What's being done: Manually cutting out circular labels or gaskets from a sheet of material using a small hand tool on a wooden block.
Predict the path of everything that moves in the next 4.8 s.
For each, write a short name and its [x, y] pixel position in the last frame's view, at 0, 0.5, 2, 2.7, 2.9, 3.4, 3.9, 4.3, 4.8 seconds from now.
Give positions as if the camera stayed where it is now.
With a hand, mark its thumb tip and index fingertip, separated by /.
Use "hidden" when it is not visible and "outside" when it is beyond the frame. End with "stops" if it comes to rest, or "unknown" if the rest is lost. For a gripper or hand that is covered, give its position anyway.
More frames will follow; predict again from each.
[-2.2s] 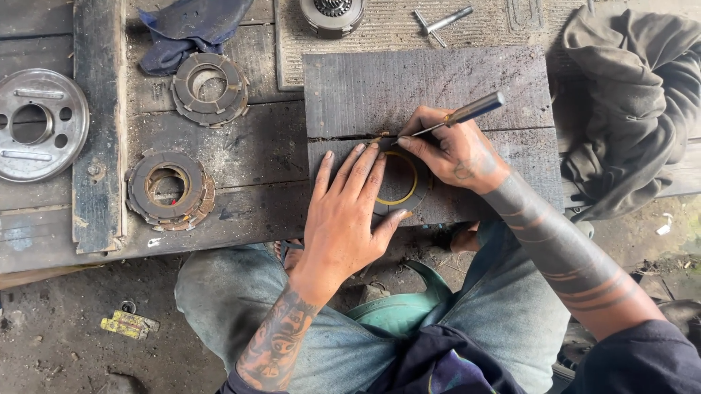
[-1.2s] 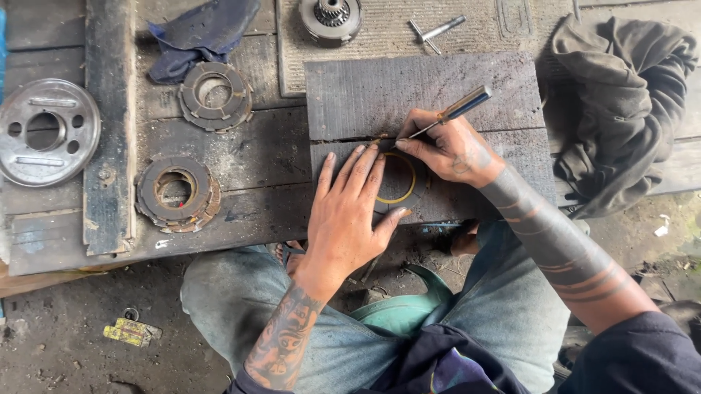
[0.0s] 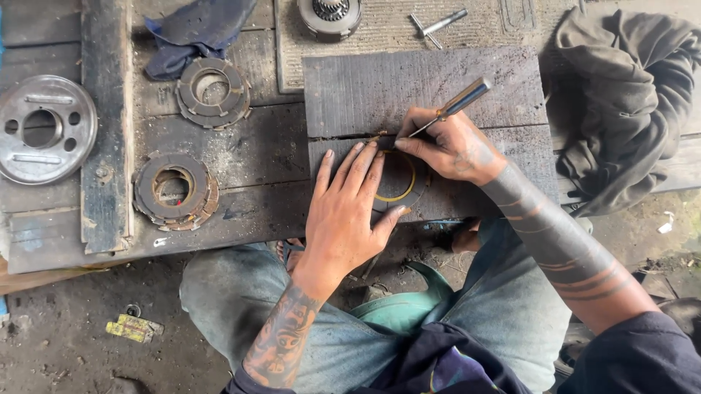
screwdriver with dark shiny handle: [444, 113] [441, 114] [441, 111] [445, 113] [442, 111] [442, 108] [435, 111] [439, 102] [450, 90]
right hand: [397, 144]/[404, 145] [397, 142]/[404, 144] [406, 132]/[415, 132] [403, 135]/[410, 136] [403, 136]/[410, 137] [403, 136]/[411, 137] [402, 132]/[409, 132] [399, 129]/[406, 127] [405, 117]/[407, 121]

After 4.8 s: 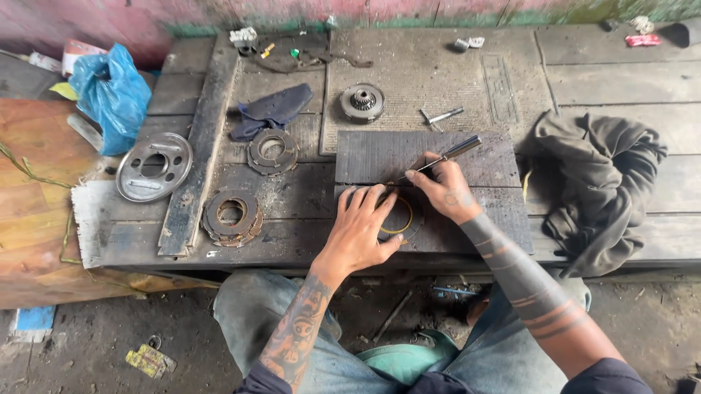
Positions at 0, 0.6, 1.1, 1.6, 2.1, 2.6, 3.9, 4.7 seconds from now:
screwdriver with dark shiny handle: [442, 158] [440, 160] [431, 162] [428, 166] stops
left hand: [399, 239]/[392, 195] [400, 227]/[388, 199] [382, 202]/[379, 188] [382, 198]/[382, 193] stops
right hand: [411, 175]/[413, 178] [407, 180]/[409, 182] [400, 182]/[405, 181] [397, 185]/[404, 184] [397, 182]/[405, 182] [397, 188]/[407, 191] [398, 186]/[409, 189] [402, 181]/[410, 184]

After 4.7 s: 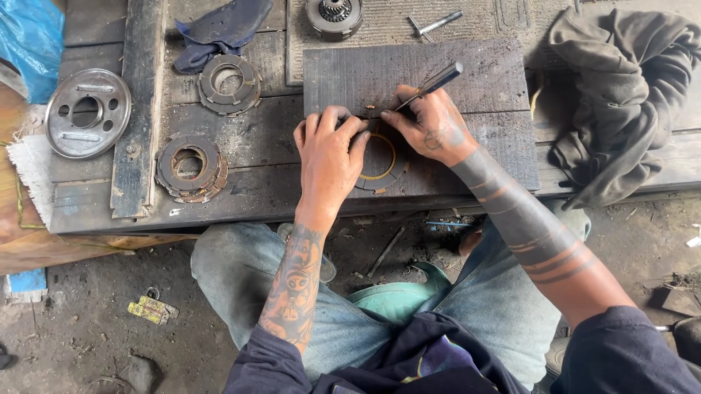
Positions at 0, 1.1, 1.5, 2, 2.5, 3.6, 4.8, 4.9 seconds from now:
screwdriver with dark shiny handle: [421, 93] [416, 99] [417, 96] [415, 95] [456, 72] [432, 95] [436, 116] [436, 111]
dark ring plate with yellow inner rim: [372, 155] [371, 157] [373, 157] [374, 156] [384, 173] [383, 156] stops
left hand: [369, 133]/[367, 129] [366, 134]/[365, 131] [367, 134]/[366, 130] [367, 133]/[366, 129] [343, 160]/[339, 130] [400, 190]/[373, 135] stops
right hand: [386, 112]/[396, 115] [380, 123]/[394, 123] [385, 113]/[397, 117] [384, 119]/[397, 123] [409, 93]/[417, 99] [391, 120]/[400, 118] [395, 133]/[407, 133] [394, 130]/[406, 129]

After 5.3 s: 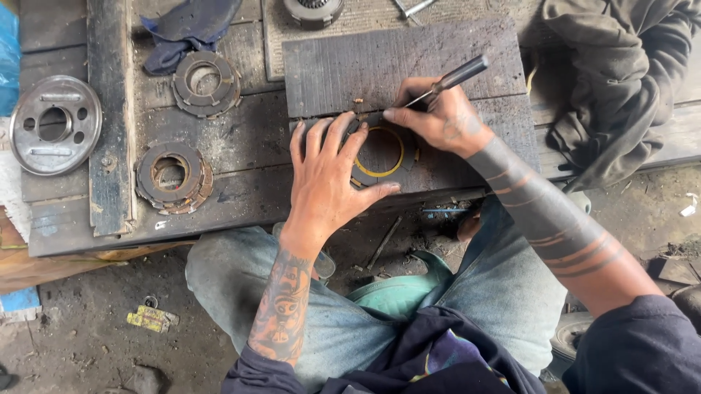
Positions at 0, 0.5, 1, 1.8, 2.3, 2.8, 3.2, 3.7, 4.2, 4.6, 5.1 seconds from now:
screwdriver with dark shiny handle: [436, 89] [429, 90] [430, 94] [427, 92] [426, 96] [427, 86] [428, 90] [431, 81] [420, 91] [422, 81] [422, 77]

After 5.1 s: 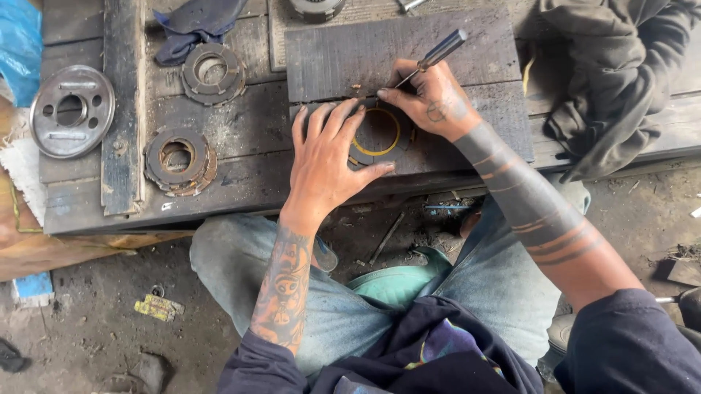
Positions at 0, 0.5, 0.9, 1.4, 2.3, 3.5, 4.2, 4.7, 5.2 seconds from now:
screwdriver with dark shiny handle: [422, 67] [419, 67] [413, 69] [471, 48] [449, 57] [426, 125] [428, 108] stops
dark ring plate with yellow inner rim: [376, 131] [378, 131] [382, 130] [385, 164] [385, 164] [359, 140] [358, 136] stops
left hand: [391, 168]/[361, 113] [394, 167]/[363, 110] [394, 168]/[362, 112] [313, 148]/[282, 95] [385, 214]/[368, 138] [383, 179]/[362, 125] stops
right hand: [384, 92]/[397, 90] [386, 92]/[398, 88] [382, 98]/[394, 88] [419, 63]/[428, 73] [401, 71]/[411, 76] [390, 127]/[395, 123] [394, 115]/[397, 116] stops

